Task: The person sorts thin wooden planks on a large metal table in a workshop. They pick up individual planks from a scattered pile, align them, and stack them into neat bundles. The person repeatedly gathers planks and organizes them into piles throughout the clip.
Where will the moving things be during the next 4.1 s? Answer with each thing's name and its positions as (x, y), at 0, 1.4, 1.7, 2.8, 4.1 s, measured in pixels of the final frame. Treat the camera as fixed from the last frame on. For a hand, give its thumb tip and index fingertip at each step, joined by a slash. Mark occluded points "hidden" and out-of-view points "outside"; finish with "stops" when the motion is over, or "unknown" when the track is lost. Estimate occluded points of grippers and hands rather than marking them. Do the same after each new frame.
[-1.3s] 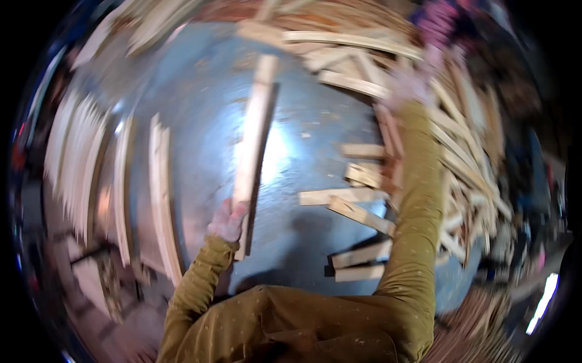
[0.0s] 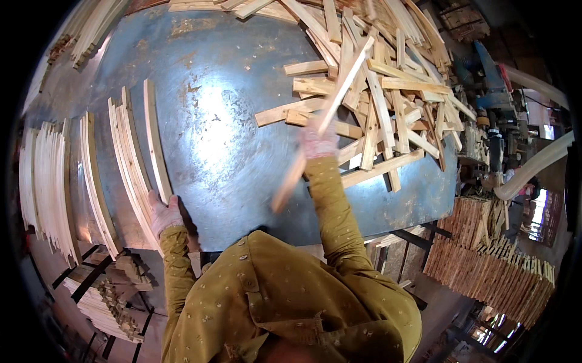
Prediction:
flat pale wooden plank: hidden (344, 53) (286, 80) (148, 169) (148, 169)
pale wooden plank: hidden hidden hidden (185, 145) (161, 160)
long pale wooden plank: hidden (350, 86) (347, 83) (232, 136) (197, 119)
knotty golden plank: hidden hidden hidden (220, 140) (189, 146)
left hand: (174, 200)/(152, 196) (326, 79)/(329, 79) (267, 133)/(287, 121) (206, 194)/(196, 192) (208, 198)/(206, 188)
right hand: (301, 129)/(308, 118) (338, 86)/(371, 88) (335, 86)/(360, 80) (218, 146)/(222, 139) (197, 127)/(199, 137)

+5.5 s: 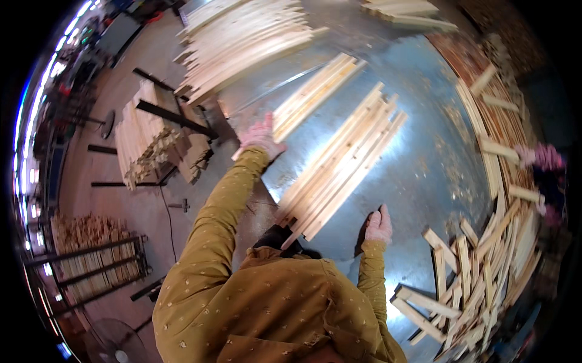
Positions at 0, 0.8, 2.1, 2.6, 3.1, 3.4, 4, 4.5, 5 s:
wide bundle of pale planks: (341, 165) (341, 165) (353, 147) (410, 105) (324, 116) (279, 95) (270, 97) (264, 88) (271, 91)
narrow bundle of pale planks: (300, 100) (120, 126) hidden hidden hidden hidden hidden hidden hidden
plank with brown edge: hidden hidden hidden hidden hidden hidden (253, 77) (161, 104) (185, 101)
left hand: (284, 146)/(266, 112) (138, 135)/(121, 144) (367, 129)/(364, 105) (405, 80)/(406, 69) (287, 121)/(292, 114) (241, 101)/(241, 101) (214, 108)/(215, 107) (155, 143)/(160, 148) (193, 135)/(192, 130)
right hand: (376, 213)/(384, 205) (378, 199)/(378, 202) (372, 138)/(387, 139) (433, 125)/(437, 112) (320, 140)/(307, 131) (252, 126)/(273, 122) (272, 104)/(296, 101) (257, 92)/(288, 91) (321, 50)/(337, 45)

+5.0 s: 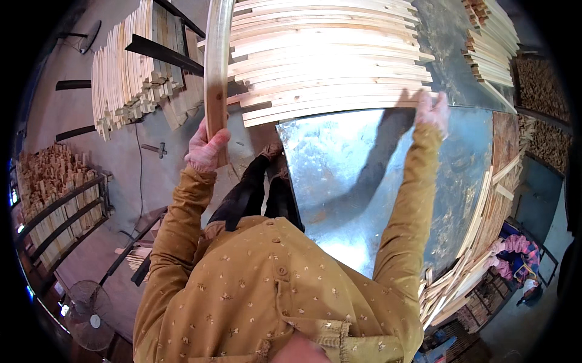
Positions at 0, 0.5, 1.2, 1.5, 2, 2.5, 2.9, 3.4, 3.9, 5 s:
wide bundle of pale planks: (332, 89) (336, 92) (321, 65) (321, 65) (321, 65) (321, 65) (305, 58) (310, 48) (325, 121) (316, 173)
plank with brown edge: (216, 68) (248, 71) (125, 72) (83, 110) (114, 82) hidden hidden hidden hidden hidden
slim pale plank: hidden hidden (236, 68) (77, 103) hidden hidden hidden hidden hidden hidden
left hand: (223, 133)/(218, 116) (256, 120)/(254, 106) (176, 126)/(179, 99) (127, 103)/(127, 98) (118, 95)/(112, 94) (116, 78)/(115, 74) (308, 118)/(325, 83) (303, 84)/(312, 59) (282, 143)/(289, 126) (320, 309)/(330, 305)
right hand: (418, 89)/(433, 90) (430, 83)/(444, 91) (313, 85)/(305, 79) (139, 141)/(139, 111) (156, 143)/(161, 135) (268, 139)/(290, 139) (353, 92)/(367, 100) (337, 64)/(355, 67) (340, 245)/(348, 243) (351, 319)/(346, 323)

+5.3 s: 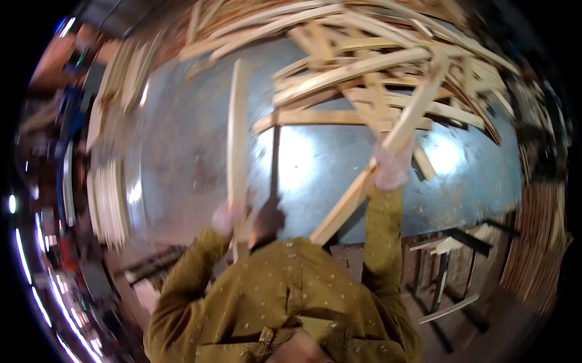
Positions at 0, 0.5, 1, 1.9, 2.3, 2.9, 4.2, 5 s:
light wooden plank: (237, 150) (239, 157) (257, 142) (251, 146) (244, 136) (225, 142) (242, 149) (242, 127)
knotty plank with bark edge: (387, 154) (256, 166) (272, 150) (265, 141) (243, 131) (203, 176) (161, 185) (161, 185)
smooth pale plank: hidden (357, 75) (253, 149) (223, 154) (212, 163) (212, 163) (179, 163) (148, 102)
left hand: (242, 201)/(256, 191) (239, 176)/(265, 168) (258, 162)/(262, 168) (220, 187)/(214, 186) (247, 192)/(237, 172) (198, 207)/(191, 200) (172, 204)/(190, 197) (149, 135)/(146, 139)
right hand: (382, 147)/(401, 124) (324, 94)/(320, 65) (254, 145)/(259, 137) (252, 161)/(257, 163) (247, 155)/(263, 153) (198, 208)/(204, 196) (261, 181)/(262, 167) (258, 180)/(258, 175)

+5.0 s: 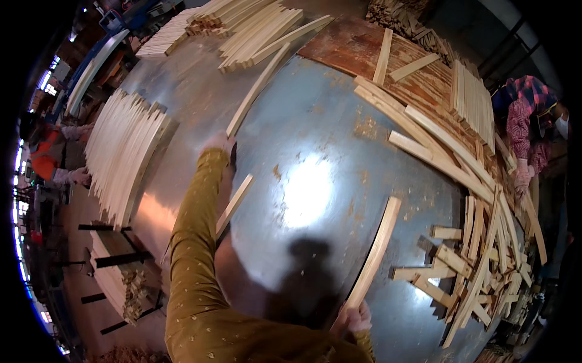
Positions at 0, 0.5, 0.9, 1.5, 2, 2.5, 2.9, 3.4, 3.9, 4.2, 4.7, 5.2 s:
light wooden plank: (375, 259) (361, 226) (376, 271) (379, 285) (378, 288) (309, 260) (217, 244) (235, 237) (230, 230) (222, 258) stops
knotty plank with bark edge: (229, 211) (229, 211) (229, 211) (229, 211) (229, 211) (229, 211) (208, 237) (232, 230) (224, 225) (216, 255) stops
tan wooden plank: hidden (481, 255) (482, 266) (384, 276) (376, 282) (301, 261) (223, 246) (241, 240) (237, 232) (229, 261) stops
pinkish pale plank: hidden hidden hidden hidden (415, 285) (379, 293) stops
knotty yellowish plank: hidden hidden hidden hidden hidden hidden hidden hidden (454, 322) (448, 321) (403, 344) (253, 258)
pair of tan planks: hidden hidden hidden hidden hidden hidden hidden hidden (454, 301) (454, 301) (448, 299) (434, 269)
left hand: (232, 137)/(222, 134) (353, 248)/(351, 218) (368, 288)/(371, 275) (374, 303)/(359, 281) (363, 298)/(353, 289) (305, 295)/(289, 285) (213, 276)/(190, 256) (227, 273)/(212, 258) (218, 278)/(200, 255) (337, 329)/(333, 297) outside/(348, 349) (236, 298)/(216, 282)
right hand: (351, 310)/(349, 301) (339, 285)/(348, 276) (457, 290)/(466, 289) (466, 283)/(484, 276) (386, 319)/(408, 302) (461, 223)/(473, 203) (460, 237)/(469, 226) (412, 210)/(414, 200) (340, 319)/(352, 280) (423, 314)/(424, 308) (437, 310)/(453, 291) (432, 303)/(444, 287)

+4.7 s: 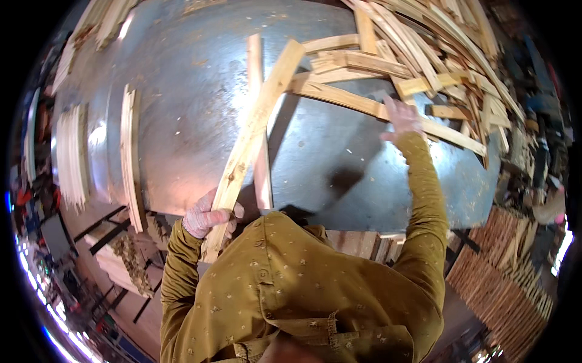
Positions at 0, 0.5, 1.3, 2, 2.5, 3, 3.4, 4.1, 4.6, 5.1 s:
light wooden plank: (130, 159) (130, 159) (130, 159) (130, 159) (130, 159) (130, 159) (130, 159) (130, 159) (130, 145) (121, 161)
knotty plank with bark edge: (125, 159) (125, 159) (125, 159) (125, 159) (125, 159) (125, 159) (125, 159) (125, 159) (124, 147) (116, 162)
tan wooden plank: (135, 159) (135, 159) (135, 159) (135, 159) (135, 159) (135, 159) (135, 159) (135, 159) (135, 144) (125, 161)
knotty yellowish plank: (253, 141) (142, 146) (140, 157) (148, 161) (148, 161) (164, 154) (171, 155) (87, 161) stops
pair of tan planks: (387, 111) (334, 77) (338, 73) (219, 156) (202, 157) (195, 147) (189, 147) (164, 152) (132, 147) (133, 161)
left hand: (226, 216)/(237, 189) (157, 194)/(139, 188) (151, 195)/(127, 184) (217, 205)/(214, 189) (187, 178)/(176, 173) (155, 186)/(177, 171) (152, 179)/(166, 173) (162, 181)/(149, 179) (156, 195)/(132, 185) (194, 168)/(169, 143)
right hand: (376, 127)/(382, 95) (354, 113)/(359, 90) (313, 56)/(320, 13) (249, 153)/(229, 138) (198, 154)/(215, 136) (195, 136)/(202, 119) (191, 130)/(201, 119) (172, 161)/(187, 137) (150, 166)/(160, 153) (292, 99)/(291, 77)

